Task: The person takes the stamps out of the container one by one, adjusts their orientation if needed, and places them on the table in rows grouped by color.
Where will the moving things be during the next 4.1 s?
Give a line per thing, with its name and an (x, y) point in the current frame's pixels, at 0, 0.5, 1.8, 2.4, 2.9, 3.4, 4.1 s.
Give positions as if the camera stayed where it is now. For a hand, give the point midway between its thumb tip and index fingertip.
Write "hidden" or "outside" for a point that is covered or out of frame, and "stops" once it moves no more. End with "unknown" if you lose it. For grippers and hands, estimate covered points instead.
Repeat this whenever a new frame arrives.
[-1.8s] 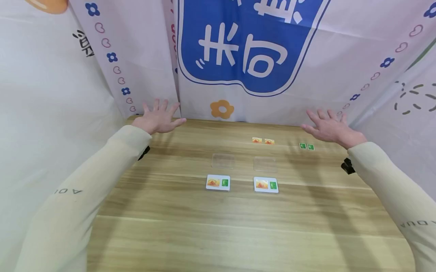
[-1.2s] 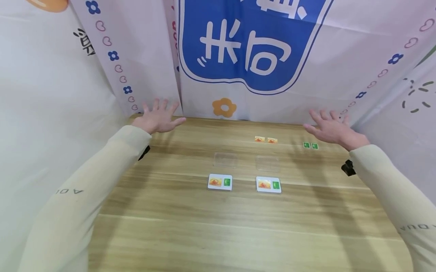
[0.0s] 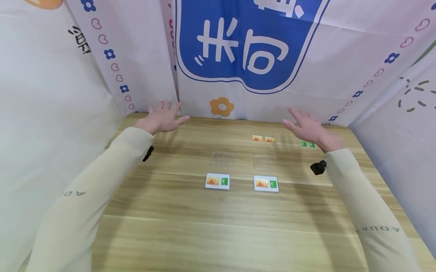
left hand: (179, 110) (182, 113) (183, 117) (182, 126) (186, 135) (193, 146) (202, 161)

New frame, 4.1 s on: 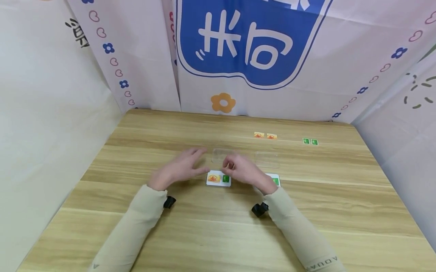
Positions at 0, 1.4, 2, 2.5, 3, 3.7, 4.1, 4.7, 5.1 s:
orange postage stamp: (214, 178) (214, 178) (214, 178) (212, 178) (213, 178) (216, 177) (218, 176) (223, 172) (224, 170)
left hand: (203, 159) (205, 178) stops
right hand: (217, 170) (213, 178) (212, 178) (214, 176) (214, 175) (216, 175) (218, 174) (221, 169) (223, 167)

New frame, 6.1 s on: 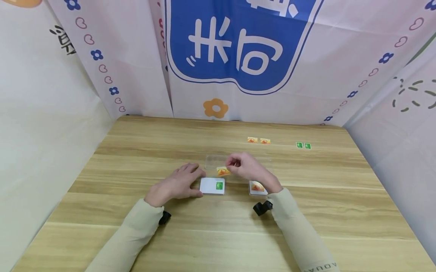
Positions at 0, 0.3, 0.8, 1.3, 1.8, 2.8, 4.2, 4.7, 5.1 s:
orange postage stamp: (223, 172) (225, 169) (229, 166) (233, 163) (238, 160) (253, 153) (266, 144) (269, 142) (270, 143)
right hand: (222, 168) (224, 167) (227, 164) (232, 161) (236, 157) (251, 150) (265, 142) (268, 140) (269, 141)

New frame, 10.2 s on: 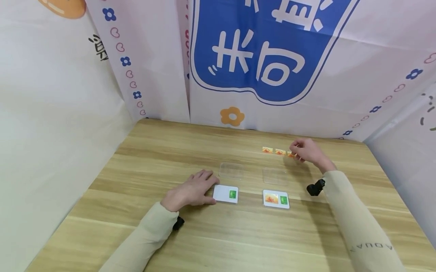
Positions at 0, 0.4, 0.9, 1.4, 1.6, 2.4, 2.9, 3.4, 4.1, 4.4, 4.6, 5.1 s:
right hand: (284, 148) (279, 148) (275, 150) (270, 154) (268, 156) (254, 165) (248, 173) (239, 182) (230, 189) stops

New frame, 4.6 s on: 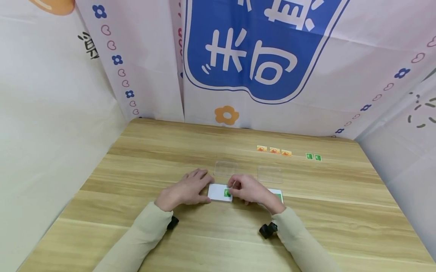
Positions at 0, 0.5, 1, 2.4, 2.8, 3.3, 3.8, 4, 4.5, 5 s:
green postage stamp: (228, 193) (228, 193) (228, 193) (228, 189) (230, 186) (235, 183) (238, 180) (241, 178) (245, 175) (251, 170)
right hand: (222, 190) (223, 191) (224, 192) (226, 187) (229, 184) (234, 181) (237, 178) (239, 176) (243, 172) (249, 168)

